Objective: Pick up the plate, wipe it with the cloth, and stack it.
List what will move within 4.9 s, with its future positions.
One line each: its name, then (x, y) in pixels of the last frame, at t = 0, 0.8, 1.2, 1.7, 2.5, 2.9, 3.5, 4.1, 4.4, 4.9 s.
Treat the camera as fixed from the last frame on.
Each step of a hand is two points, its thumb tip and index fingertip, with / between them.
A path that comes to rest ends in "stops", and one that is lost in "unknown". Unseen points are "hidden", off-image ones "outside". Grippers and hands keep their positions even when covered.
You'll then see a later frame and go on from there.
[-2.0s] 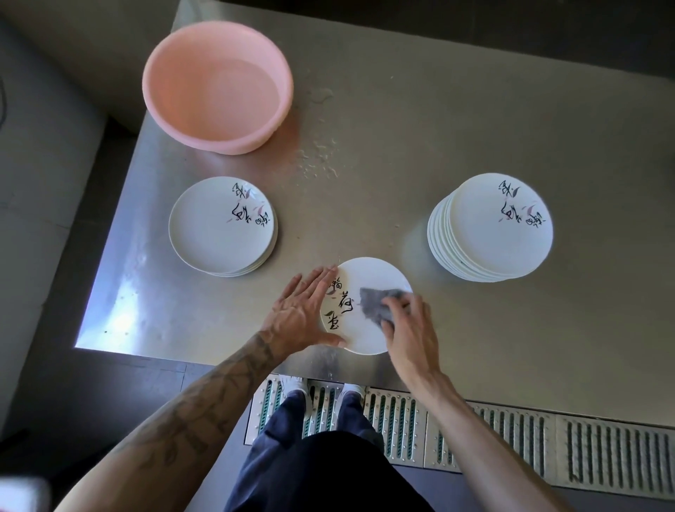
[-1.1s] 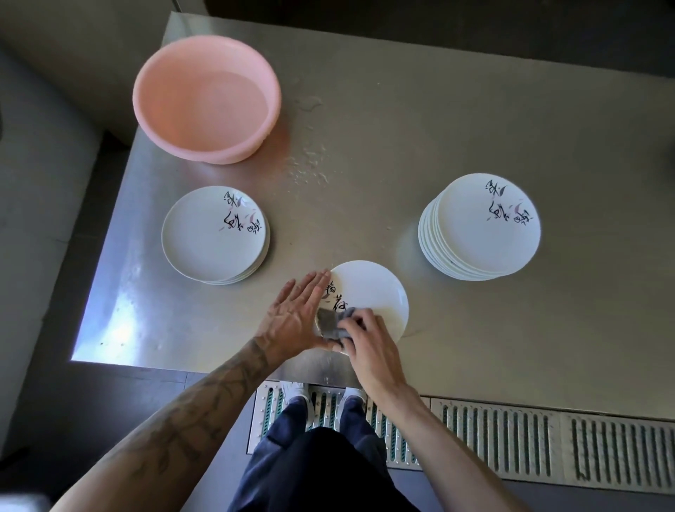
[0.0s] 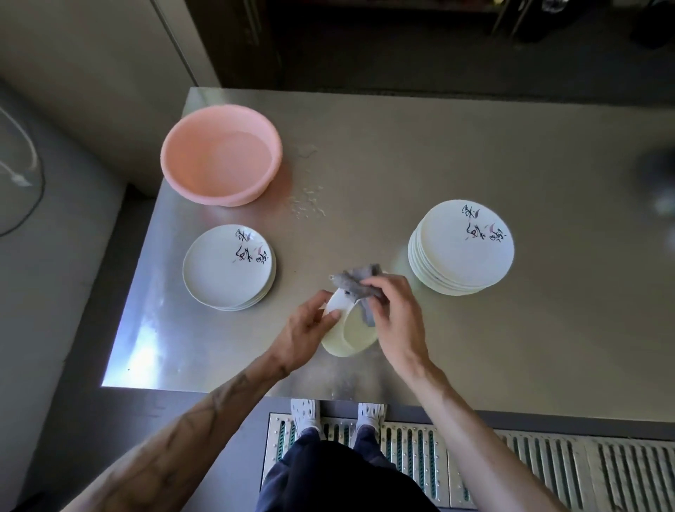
gray cloth: (359, 286) (358, 276) (379, 274) (384, 278) (376, 287) (364, 293) (354, 251) (345, 264) (381, 250) (407, 292)
white plate with calligraphy: (351, 321) (350, 320) (356, 308) (355, 297) (352, 268) (350, 266) (355, 294) (355, 303) (358, 290) (386, 259)
left hand: (340, 308)/(342, 310) (334, 320)/(333, 303) (335, 315)/(334, 300) (335, 308)/(333, 291) (336, 288)/(329, 276) (336, 287)/(330, 276) (338, 300)/(336, 284) (340, 305)/(341, 286) (335, 299)/(336, 283) (358, 285)/(358, 279)
right hand: (372, 300)/(364, 284) (374, 292)/(364, 274) (390, 280)/(383, 277) (393, 292)/(387, 272) (384, 304)/(385, 281) (364, 312)/(362, 289) (381, 269)/(369, 240) (371, 284)/(354, 251) (399, 265)/(391, 245) (418, 291)/(407, 294)

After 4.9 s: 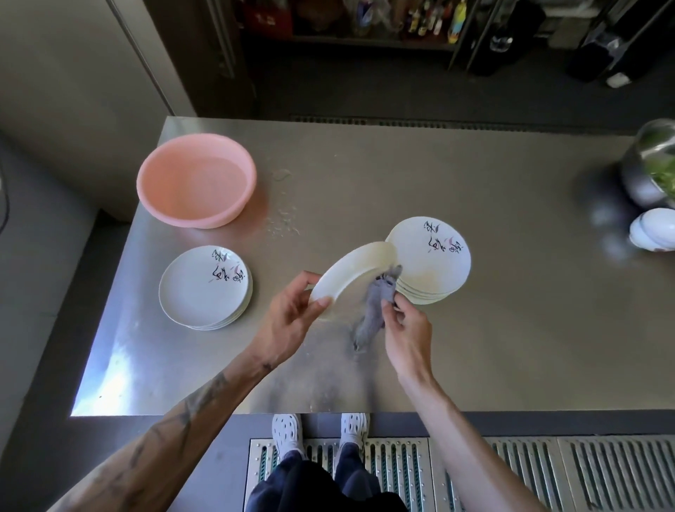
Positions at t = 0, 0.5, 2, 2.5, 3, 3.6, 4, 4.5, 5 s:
gray cloth: (376, 302) (473, 272) (486, 278) (394, 293) (343, 324) (339, 311) (329, 321) (324, 310) (312, 318)
white plate with calligraphy: (353, 271) (434, 251) (430, 254) stops
white plate with calligraphy: (204, 286) (204, 286) (204, 286) (204, 286) (209, 286) (256, 300) (329, 340) stops
left hand: (329, 296)/(329, 291) (401, 248)/(407, 252) (414, 293)/(412, 230) (244, 283)/(240, 271) (180, 300)/(167, 281) (210, 313)/(223, 290) (287, 342)/(304, 319) (316, 361)/(298, 307) (316, 368)/(295, 308)
right hand: (385, 300)/(376, 304) (489, 262)/(475, 245) (504, 275)/(488, 254) (404, 283)/(394, 269) (352, 315)/(341, 302) (351, 302)/(341, 288) (337, 331)/(334, 315) (326, 322)/(330, 306) (315, 336)/(313, 316)

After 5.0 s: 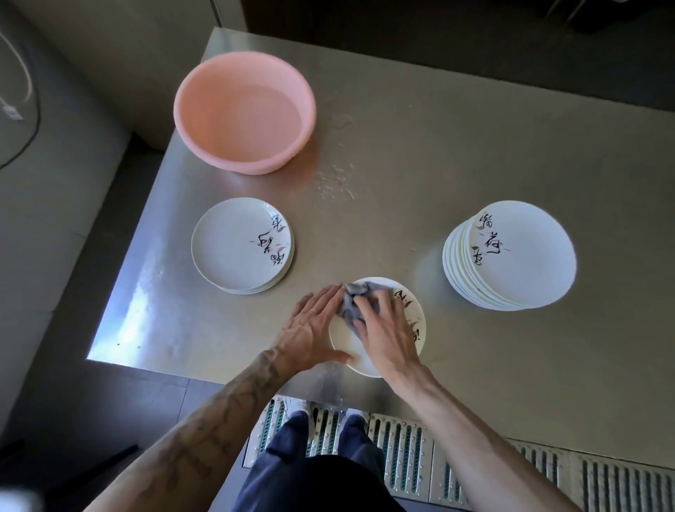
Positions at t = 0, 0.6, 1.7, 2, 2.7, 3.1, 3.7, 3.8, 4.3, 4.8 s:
gray cloth: (356, 301) (354, 301) (390, 322) (382, 333) (359, 300) (395, 326) (404, 334) (413, 332) (448, 325) (414, 287)
white plate with calligraphy: (378, 326) (378, 325) (382, 328) (382, 328) (383, 329) (383, 329) (386, 330) (388, 330) (406, 308) (398, 342)
left hand: (353, 360)/(339, 286) (358, 361)/(340, 286) (360, 364)/(344, 289) (361, 364)/(345, 288) (362, 364)/(344, 290) (361, 365)/(345, 288) (364, 371)/(353, 296) (360, 380)/(368, 313) (382, 334)/(388, 321) (377, 344)/(384, 327)
right hand: (357, 322)/(358, 299) (347, 322)/(350, 304) (392, 344)/(395, 323) (385, 355)/(385, 332) (363, 325)/(360, 301) (402, 350)/(407, 328) (413, 359)/(411, 340) (423, 355)/(420, 337) (458, 333)/(459, 318) (432, 297)/(423, 277)

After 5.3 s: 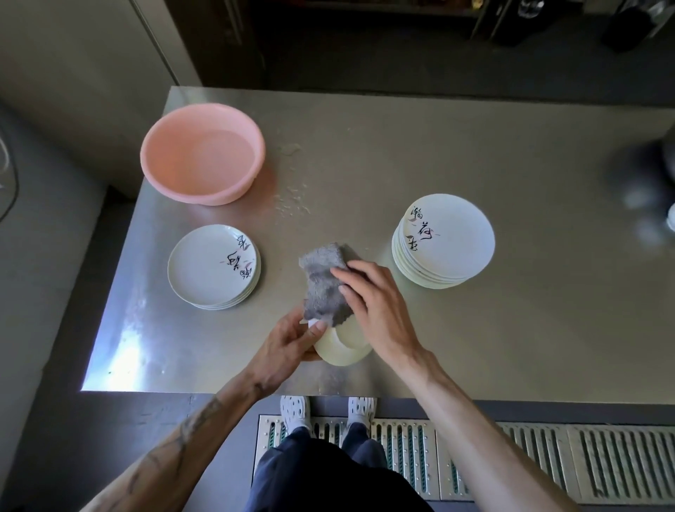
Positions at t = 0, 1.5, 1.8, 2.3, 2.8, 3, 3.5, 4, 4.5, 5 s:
gray cloth: (327, 283) (354, 305) (370, 276) (326, 268) (373, 282) (346, 305) (347, 297) (383, 266) (382, 296) (412, 261)
white plate with calligraphy: (343, 318) (337, 283) (339, 288) (340, 312) (336, 281) (333, 270) (336, 274) (341, 290) (348, 309) (372, 265)
left hand: (326, 321)/(334, 308) (320, 300)/(323, 288) (317, 300)/(322, 286) (321, 306)/(330, 294) (315, 290)/(321, 276) (316, 283)/(320, 277) (318, 287)/(322, 280) (317, 303)/(326, 299) (318, 321)/(327, 320) (335, 283)/(352, 272)
right hand: (346, 283)/(337, 266) (365, 323)/(367, 303) (378, 281)/(379, 262) (338, 270)/(329, 256) (383, 285)/(383, 275) (351, 313)/(355, 297) (358, 307)/(356, 291) (393, 261)/(388, 254) (392, 294)/(385, 287) (425, 263)/(420, 250)

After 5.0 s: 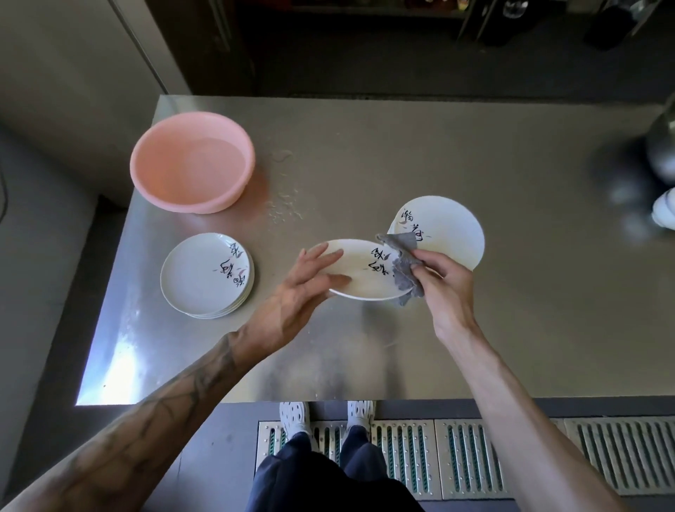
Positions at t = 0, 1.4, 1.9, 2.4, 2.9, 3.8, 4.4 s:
gray cloth: (404, 264) (477, 235) (510, 229) (350, 287) (350, 308) (342, 319) (340, 324)
white plate with calligraphy: (364, 269) (439, 237) stops
white plate with calligraphy: (206, 273) (206, 273) (206, 273) (206, 273) (210, 274) (344, 332) (351, 323)
left hand: (327, 289)/(344, 277) (419, 277)/(420, 211) (418, 279)/(409, 215) (187, 286)/(165, 267) (169, 286)/(160, 270) (306, 331)/(313, 308) (329, 349)/(318, 297)
right hand: (416, 266)/(411, 253) (492, 245)/(486, 225) (526, 239)/(522, 219) (364, 291)/(355, 273) (364, 315)/(356, 294) (350, 331)/(351, 321) (349, 344)/(348, 322)

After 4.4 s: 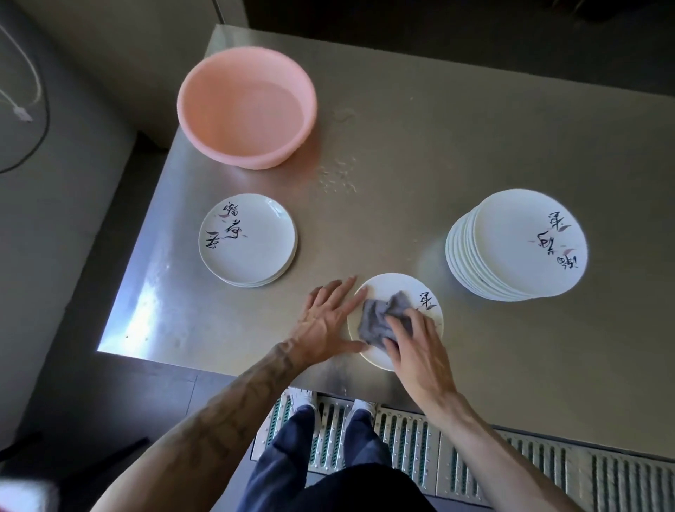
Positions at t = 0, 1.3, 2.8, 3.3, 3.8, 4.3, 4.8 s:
gray cloth: (383, 320) (360, 298) (358, 303) (391, 327) (373, 322) (406, 347) (435, 284)
white plate with calligraphy: (395, 321) (386, 317) (386, 318) (386, 318) (386, 318) (386, 317) (401, 307)
left hand: (368, 346)/(363, 285) (368, 353)/(351, 279) (368, 357)/(350, 278) (367, 358)/(352, 277) (368, 357)/(352, 278) (365, 359)/(382, 312) (391, 303)/(385, 318)
right hand: (390, 344)/(393, 319) (356, 320)/(356, 298) (356, 324)/(355, 303) (391, 355)/(398, 329) (384, 345)/(382, 329) (421, 362)/(416, 348) (448, 298)/(446, 282)

